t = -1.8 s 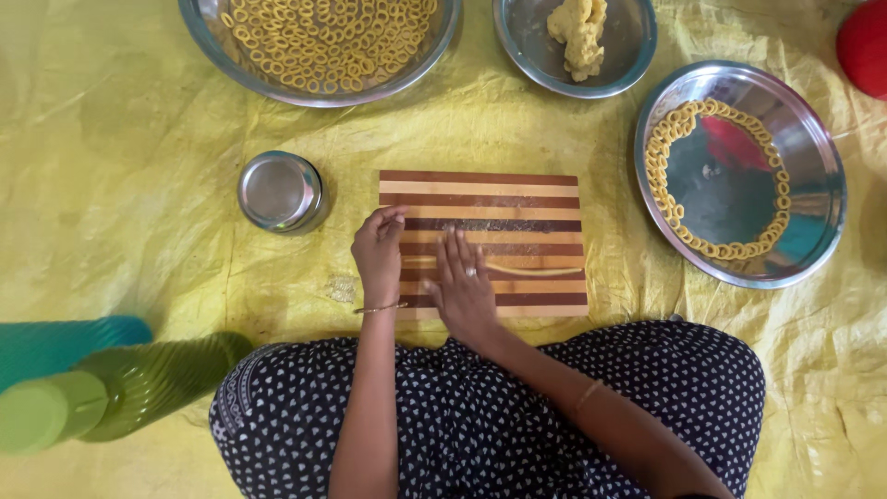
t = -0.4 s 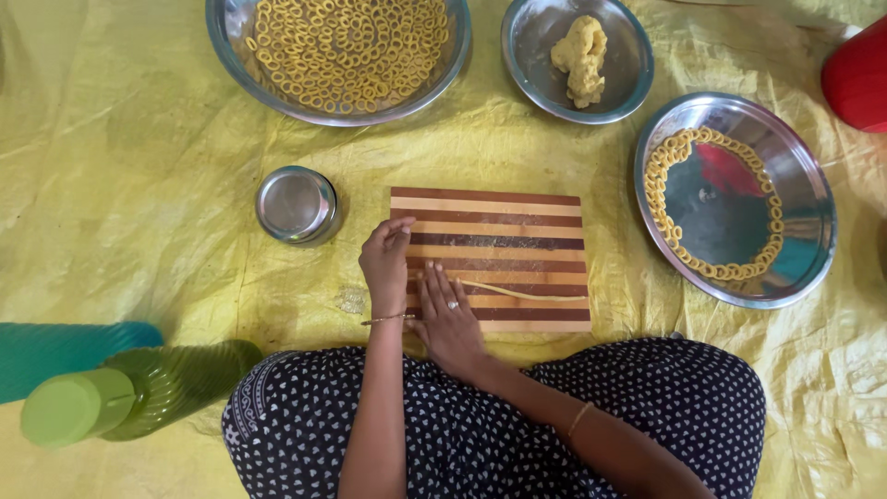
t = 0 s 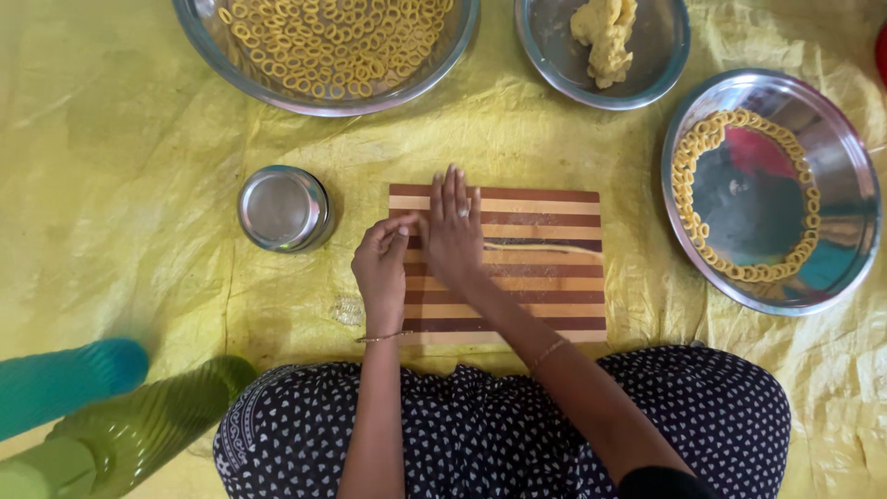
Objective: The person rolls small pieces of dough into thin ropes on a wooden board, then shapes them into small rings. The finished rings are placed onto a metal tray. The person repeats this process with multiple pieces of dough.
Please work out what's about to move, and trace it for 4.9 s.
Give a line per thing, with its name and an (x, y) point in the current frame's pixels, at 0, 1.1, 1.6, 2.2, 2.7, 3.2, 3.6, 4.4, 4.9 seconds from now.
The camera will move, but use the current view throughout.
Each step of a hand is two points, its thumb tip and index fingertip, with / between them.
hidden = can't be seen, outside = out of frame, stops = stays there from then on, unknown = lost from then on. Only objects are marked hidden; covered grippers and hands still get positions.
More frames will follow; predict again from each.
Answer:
thin yellow dough rope: (504, 247) (505, 305) (528, 239) (513, 299) (543, 346) (525, 321) (534, 314) (516, 319) (520, 326)
left hand: (404, 229)/(409, 219) (404, 236)/(410, 226) (407, 226)/(413, 218) (415, 239)/(420, 229) (449, 277)/(448, 263) (511, 320)/(517, 323) (505, 321)/(507, 318) (503, 309)/(502, 305) (511, 311)/(511, 304)
right hand: (415, 214)/(440, 173) (433, 322)/(455, 277) (458, 191)/(480, 153) (440, 320)/(458, 271) (476, 321)/(478, 315) (543, 321)/(538, 315) (558, 304)/(550, 302) (527, 331)/(521, 319) (527, 328)/(522, 318)

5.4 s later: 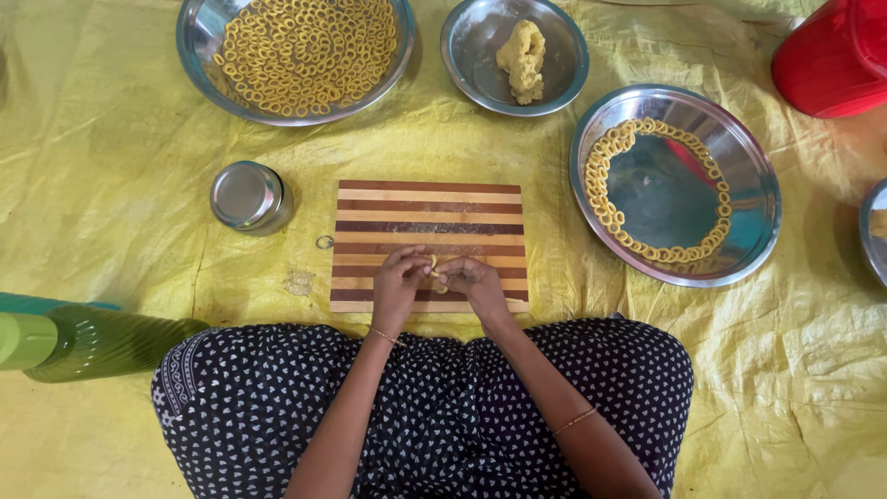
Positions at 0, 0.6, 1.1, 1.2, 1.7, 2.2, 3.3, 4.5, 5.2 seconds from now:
small yellow dough ring: hidden hidden (410, 254) (410, 254) (406, 256) (429, 263) stops
left hand: (429, 268)/(431, 262) (426, 273)/(432, 267) (410, 259)/(414, 256) (406, 257)/(413, 259) (407, 259)/(411, 259) (419, 266)/(428, 262) (430, 253)/(429, 247) (427, 258)/(432, 256) (427, 263)/(431, 261)
right hand: (443, 279)/(439, 273) (445, 276)/(443, 271) (456, 266)/(447, 254) (457, 260)/(449, 243) (464, 260)/(464, 239) (436, 279)/(453, 261) (442, 253)/(439, 245) (436, 254)/(433, 247) (442, 252)/(440, 237)

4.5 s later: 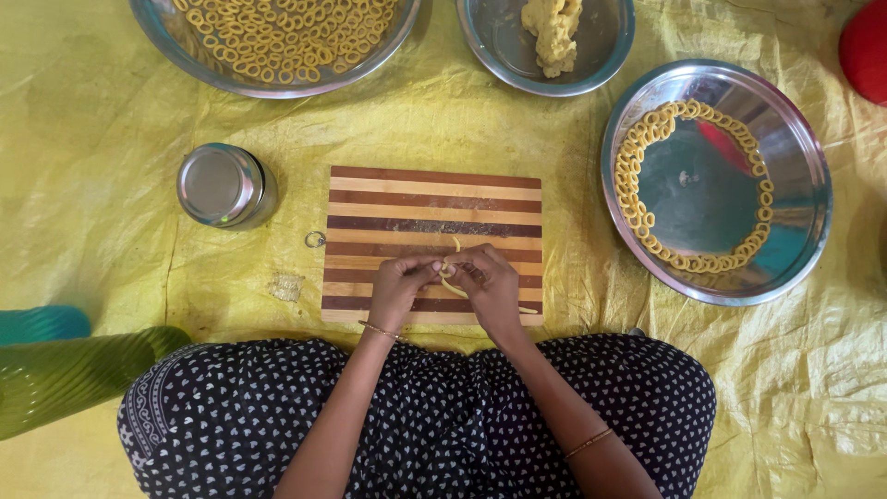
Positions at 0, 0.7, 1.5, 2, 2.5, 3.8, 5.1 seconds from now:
small yellow dough ring: (446, 269) (441, 267) (444, 266) (438, 264) (608, 170) hidden hidden
left hand: (438, 265)/(443, 260) (436, 268)/(440, 265) (434, 266)/(437, 260) (424, 261)/(426, 255) (407, 257)/(409, 250) (407, 250)/(406, 241) (412, 246)/(410, 239)
right hand: (449, 269)/(447, 260) (457, 265)/(454, 245) (460, 263)/(461, 244) (440, 273)/(441, 266) (625, 190)/(616, 184) (697, 134)/(700, 118) (643, 172)/(653, 150)

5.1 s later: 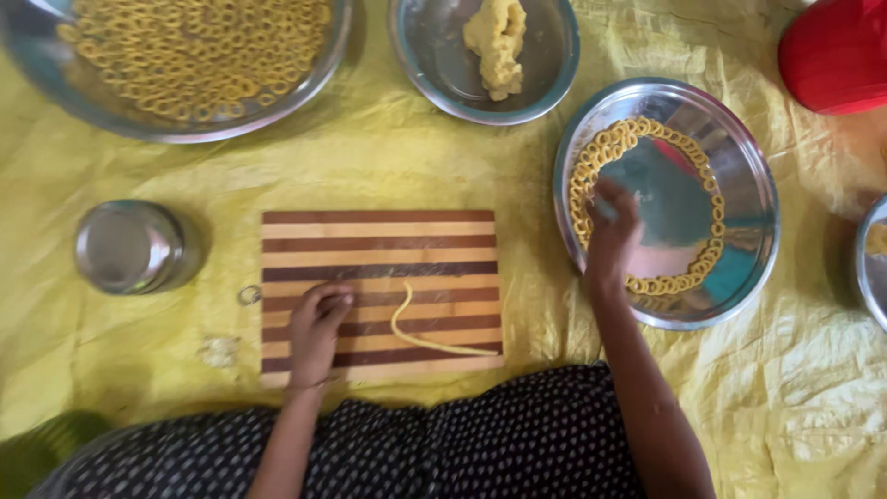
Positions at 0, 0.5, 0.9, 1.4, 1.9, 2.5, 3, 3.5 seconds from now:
thin yellow dough rope: (420, 342) (420, 342) (419, 361) (445, 338) (415, 327) (419, 319) (415, 308) (414, 306)
left hand: (349, 299)/(346, 290) (356, 337)/(354, 320) (377, 388)/(375, 366) (412, 383)/(419, 359) (352, 333)/(359, 323) (336, 325)/(338, 321) (326, 328)/(336, 318) (329, 321)/(336, 315)
right hand: (590, 210)/(599, 188) (469, 378)/(468, 361) (427, 390)/(427, 379) (460, 395)/(454, 388) (439, 361)/(431, 343) (453, 342)/(448, 317) (461, 336)/(459, 316) (463, 333)/(464, 315)

